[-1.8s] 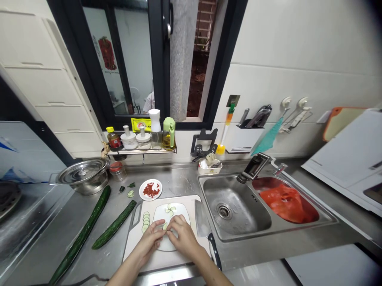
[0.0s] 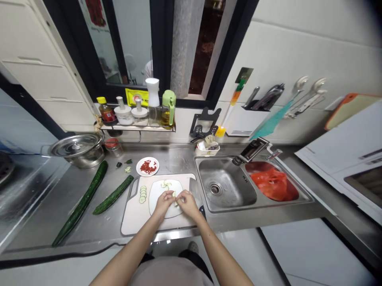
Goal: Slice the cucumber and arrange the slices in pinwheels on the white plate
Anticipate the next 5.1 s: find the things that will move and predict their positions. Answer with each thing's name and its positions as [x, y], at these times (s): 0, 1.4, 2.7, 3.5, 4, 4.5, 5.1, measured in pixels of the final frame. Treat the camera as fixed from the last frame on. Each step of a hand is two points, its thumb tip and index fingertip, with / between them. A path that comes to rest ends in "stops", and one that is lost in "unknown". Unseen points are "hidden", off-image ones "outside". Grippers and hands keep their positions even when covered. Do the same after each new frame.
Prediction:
left hand: [177, 197]/[174, 193] [175, 196]/[175, 194] [175, 194]/[176, 192] [164, 202]/[165, 200] [140, 204]/[139, 202] stops
right hand: [178, 199]/[177, 201] [180, 201]/[179, 199] [180, 200]/[178, 198] [184, 200]/[182, 197] stops

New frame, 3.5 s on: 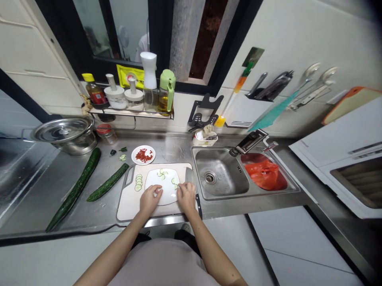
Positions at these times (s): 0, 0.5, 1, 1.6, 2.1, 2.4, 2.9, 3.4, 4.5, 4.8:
thin cucumber slice: [138, 188] [138, 188] [138, 188] [139, 188] [138, 188] [142, 187] [155, 187] [157, 184] stops
left hand: [160, 189]/[161, 187] [135, 191]/[134, 189] [136, 190]/[133, 189] [136, 190]/[136, 189] [138, 187]/[135, 188] [143, 187]/[139, 186] [154, 186]/[152, 184] [151, 179]/[155, 185] [158, 183]/[156, 174] [157, 184]/[156, 174]
right hand: [180, 188]/[178, 185] [181, 189]/[178, 186] [181, 190]/[177, 187] [181, 191]/[177, 188] [180, 192]/[176, 189] [175, 190]/[171, 186] [158, 183]/[154, 182] [160, 181]/[157, 180] [160, 183]/[158, 181] [159, 184]/[159, 185]

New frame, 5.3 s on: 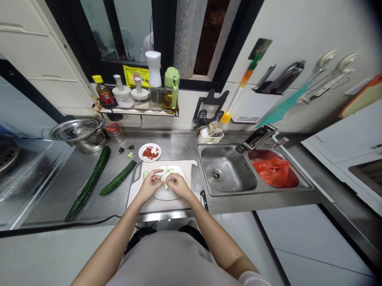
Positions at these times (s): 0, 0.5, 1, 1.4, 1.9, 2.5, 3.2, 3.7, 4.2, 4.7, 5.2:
thin cucumber slice: [165, 183] [165, 183] [172, 178] [175, 177] [179, 178] stops
left hand: [165, 181]/[163, 171] [164, 182]/[164, 176] [170, 179]/[168, 178] [173, 177]/[172, 175] [175, 181]/[177, 179] [176, 181]/[177, 179] [179, 179]/[179, 179] stops
right hand: [167, 180]/[166, 183] [166, 180]/[168, 182] [173, 175]/[174, 177] [178, 175]/[178, 175] [180, 178]/[181, 178] [180, 178]/[181, 177] [183, 179]/[184, 177] [184, 177]/[183, 178] [183, 181]/[183, 179] stops

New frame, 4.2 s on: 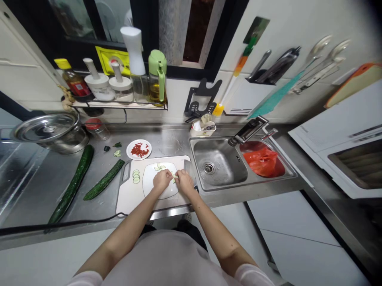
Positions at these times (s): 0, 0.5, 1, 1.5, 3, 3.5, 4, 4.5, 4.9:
thin cucumber slice: [136, 180] [136, 180] [136, 180] [136, 180] [136, 180] [136, 180] [136, 180] [144, 180] [152, 182]
left hand: [171, 177]/[171, 176] [172, 176]/[172, 177] [172, 177]/[173, 177] [169, 176]/[170, 174] [150, 188]/[150, 188] [133, 182]/[130, 182] [136, 182]/[134, 181] [144, 178]/[142, 175] [151, 180]/[149, 175]
right hand: [176, 178]/[176, 175] [175, 177]/[173, 173] [175, 177]/[173, 174] [176, 177]/[174, 172] [176, 188]/[173, 185] [176, 187]/[172, 185] [176, 190]/[172, 187] [164, 181]/[161, 180] [155, 178]/[154, 180]

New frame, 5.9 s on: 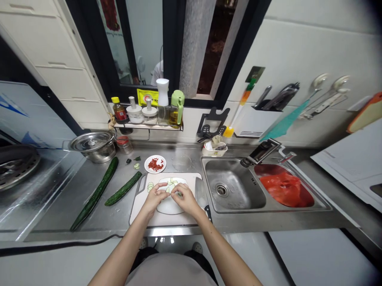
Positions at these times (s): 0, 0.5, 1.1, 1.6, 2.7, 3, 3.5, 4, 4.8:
thin cucumber slice: [169, 192] [171, 201] [172, 200] [172, 204] [173, 205] [172, 206] stops
left hand: [170, 192]/[168, 184] [172, 198]/[170, 187] [170, 199]/[171, 187] [170, 203]/[173, 193] [169, 203]/[171, 202] stops
right hand: [173, 193]/[172, 195] [175, 199]/[174, 202] [174, 198]/[175, 202] [174, 204]/[175, 208] [175, 208]/[173, 208] [175, 208]/[172, 208] [174, 209]/[172, 209] [173, 211]/[169, 208] [176, 205]/[174, 203]

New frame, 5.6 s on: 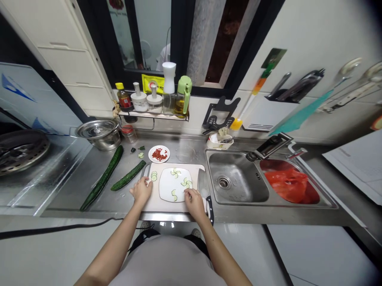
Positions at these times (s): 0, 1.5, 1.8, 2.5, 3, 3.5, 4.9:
thin cucumber slice: [153, 178] [163, 179] [168, 181] [169, 181] [170, 181] [171, 185] [173, 194]
left hand: [150, 182]/[149, 179] [163, 178]/[162, 174] [168, 180]/[167, 173] [169, 180]/[168, 172] [171, 181]/[169, 172] [170, 181]/[169, 171] [171, 194]/[170, 195]
right hand: [187, 193]/[183, 192] [179, 184]/[176, 182] [172, 180]/[171, 180] [173, 183]/[172, 183] [173, 183]/[172, 184] [173, 181]/[173, 184] [177, 192]/[175, 193]

